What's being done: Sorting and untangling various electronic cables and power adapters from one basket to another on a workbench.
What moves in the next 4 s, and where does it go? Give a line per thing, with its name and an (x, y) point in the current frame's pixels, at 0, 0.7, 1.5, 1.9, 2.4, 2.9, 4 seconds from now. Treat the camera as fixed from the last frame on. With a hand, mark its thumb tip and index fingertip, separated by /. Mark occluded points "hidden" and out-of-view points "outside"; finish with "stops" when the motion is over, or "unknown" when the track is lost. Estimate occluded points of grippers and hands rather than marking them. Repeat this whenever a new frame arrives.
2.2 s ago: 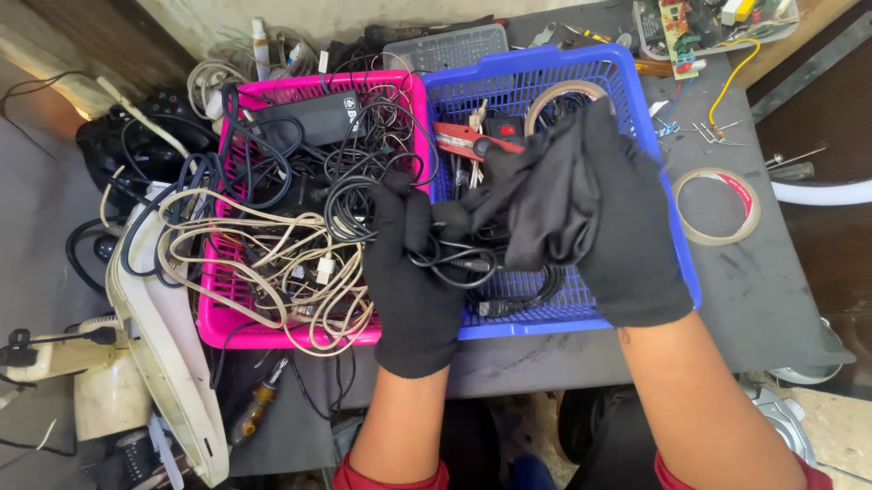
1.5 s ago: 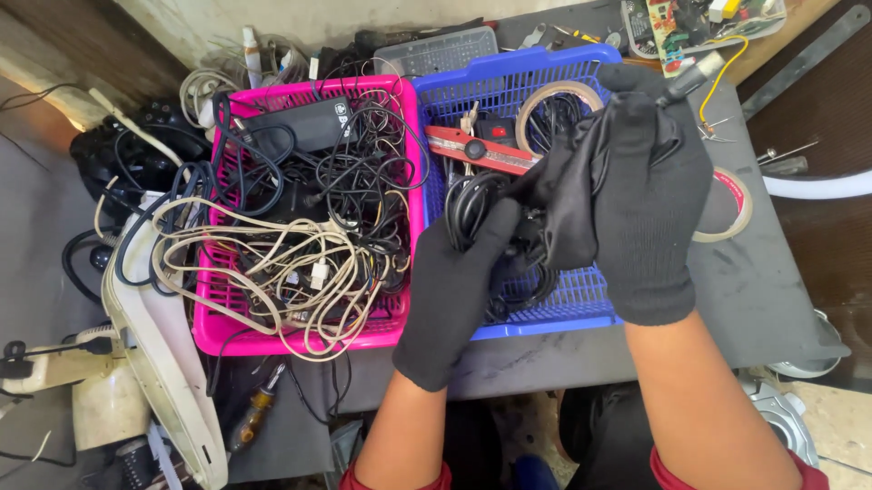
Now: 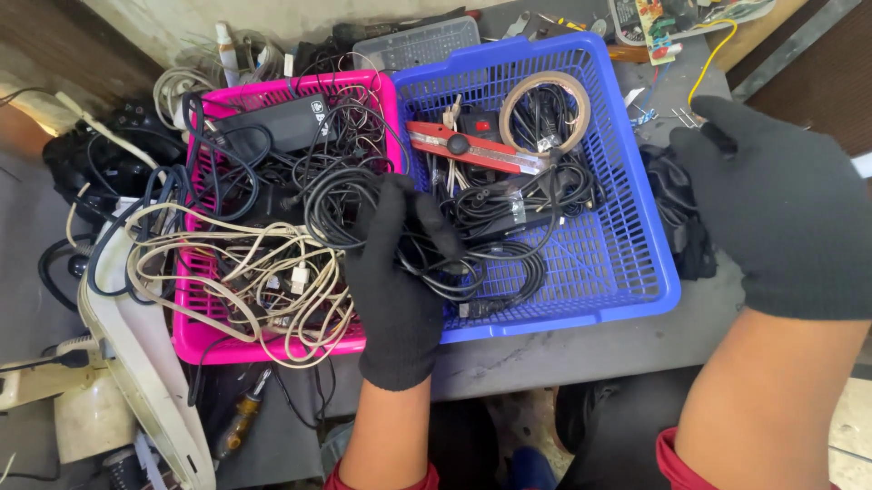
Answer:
black coiled cable: (381, 229) (387, 214) (462, 213) (473, 230) (405, 220) (414, 206) (472, 191)
left hand: (394, 193)/(413, 196) (386, 199)/(435, 181) (467, 216)/(466, 203) (448, 195)/(433, 270) (287, 214)/(343, 270) (330, 212)/(370, 286) (342, 213)/(400, 198)
right hand: (692, 137)/(697, 107) (427, 269)/(431, 154) (493, 228)/(480, 197) (493, 233)/(463, 182) (500, 206)/(492, 174) (480, 196)/(505, 192) (614, 93)/(581, 82)

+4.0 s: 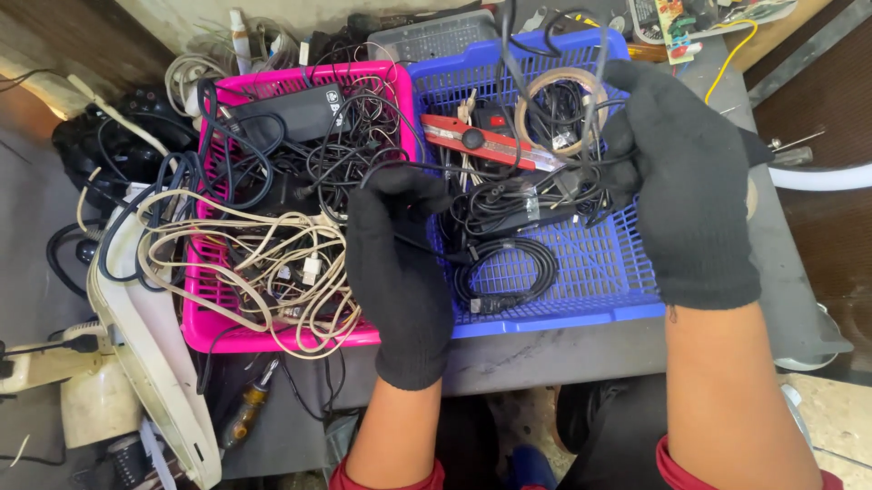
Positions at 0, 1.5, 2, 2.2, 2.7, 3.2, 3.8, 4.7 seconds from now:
black coiled cable: (490, 184) (433, 220) (420, 174) (408, 179) (405, 179) (396, 209) (417, 196) (396, 246)
left hand: (360, 202)/(418, 188) (304, 211)/(379, 276) (430, 193)/(445, 166) (402, 188)/(440, 173) (393, 187)/(386, 144) (335, 198)/(383, 205) (388, 181)/(428, 190) (271, 201)/(307, 194)
right hand: (637, 88)/(603, 77) (438, 252)/(434, 231) (459, 195)/(446, 188) (447, 218)/(434, 210) (443, 240)/(425, 221) (452, 262)/(473, 249) (446, 243)/(452, 243) (546, 140)/(522, 100)

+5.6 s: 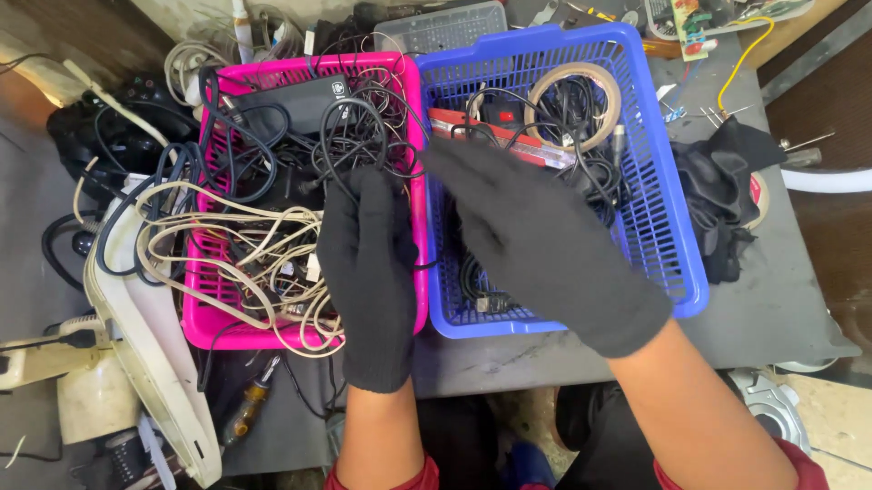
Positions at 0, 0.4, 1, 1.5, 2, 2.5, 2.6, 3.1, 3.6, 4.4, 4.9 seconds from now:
black coiled cable: (381, 177) (397, 179) (402, 198) (394, 202) (402, 206) (393, 242) (394, 243) (425, 184) (420, 190) (427, 204) (416, 205)
left hand: (374, 181)/(395, 205) (391, 185)/(408, 206) (378, 187)/(409, 201) (373, 187)/(407, 205) (361, 192)/(385, 186) (388, 191)/(390, 174) (400, 195)/(398, 188) (418, 195)/(443, 209) (399, 189)/(435, 207) (399, 183)/(427, 224) (379, 185)/(425, 178)
right hand: (477, 213)/(421, 155) (497, 146)/(492, 121) (510, 203)/(461, 190) (437, 260)/(442, 224) (428, 253)/(403, 189) (424, 256)/(417, 191) (434, 256)/(419, 197) (456, 227)/(427, 190) (472, 191)/(448, 231) (472, 194)/(443, 188) (486, 194)/(505, 227)

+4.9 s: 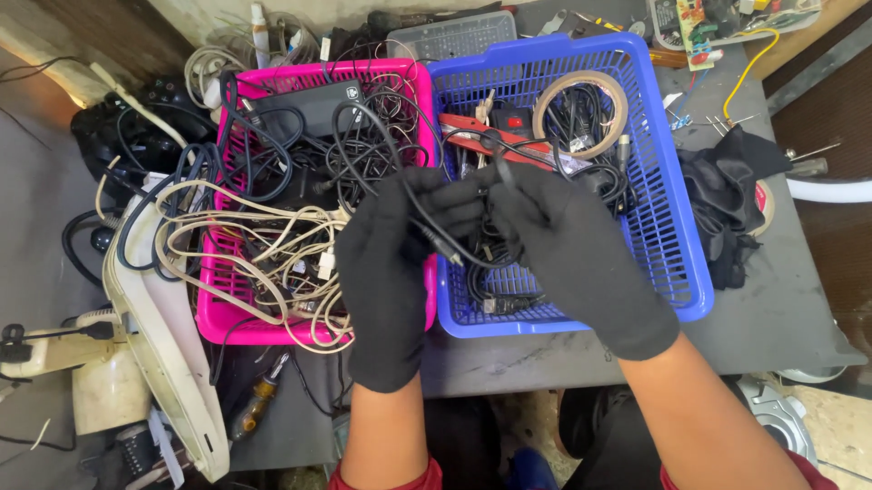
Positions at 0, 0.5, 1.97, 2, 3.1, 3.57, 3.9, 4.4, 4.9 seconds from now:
black coiled cable: (429, 204) (459, 189) (476, 171) (472, 171) (433, 178) (430, 202) (409, 207) (405, 202) (448, 203)
left hand: (395, 184)/(439, 178) (434, 195)/(482, 186) (489, 209)/(489, 155) (481, 204)/(487, 158) (428, 193)/(439, 135) (420, 187)/(450, 159) (399, 191)/(447, 165) (382, 195)/(430, 176) (436, 191)/(459, 145)
right hand: (499, 194)/(517, 228) (526, 224)/(494, 176) (479, 210)/(535, 108) (483, 208)/(531, 107) (452, 256)/(437, 190) (457, 253)/(429, 176) (451, 263)/(410, 198) (449, 231)/(453, 228) (454, 232)/(419, 214)

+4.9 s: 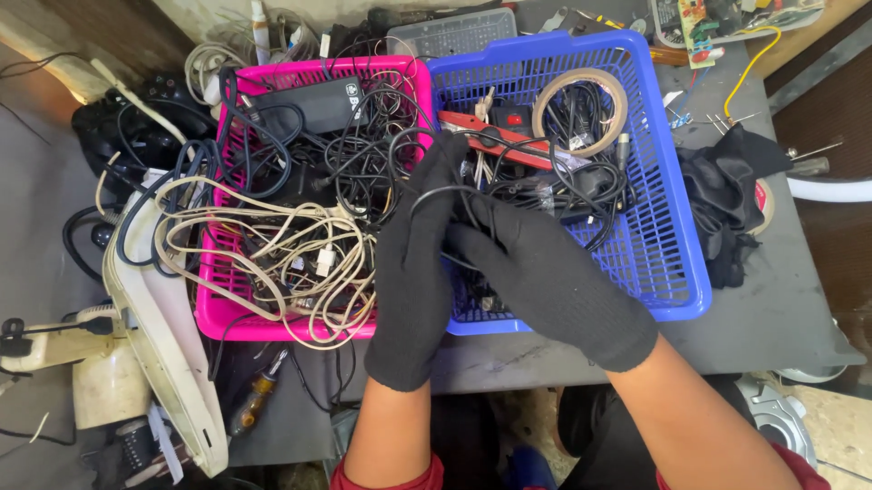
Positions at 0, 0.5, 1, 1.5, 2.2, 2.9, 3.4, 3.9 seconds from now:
black coiled cable: (450, 201) (475, 210) (446, 212) (436, 211) (439, 209) (442, 210) (456, 220) (453, 205)
left hand: (438, 190)/(461, 143) (417, 212)/(420, 254) (331, 188)/(362, 234) (309, 201)/(338, 238) (303, 205)/(339, 240) (332, 200)/(370, 227) (406, 216)/(430, 224) (381, 174)/(419, 264)
right hand: (456, 231)/(421, 213) (490, 209)/(489, 215) (461, 239)/(457, 218) (467, 243)/(464, 170) (481, 216)/(471, 206) (518, 173)/(483, 169) (512, 179)/(486, 175) (494, 200)/(479, 179)

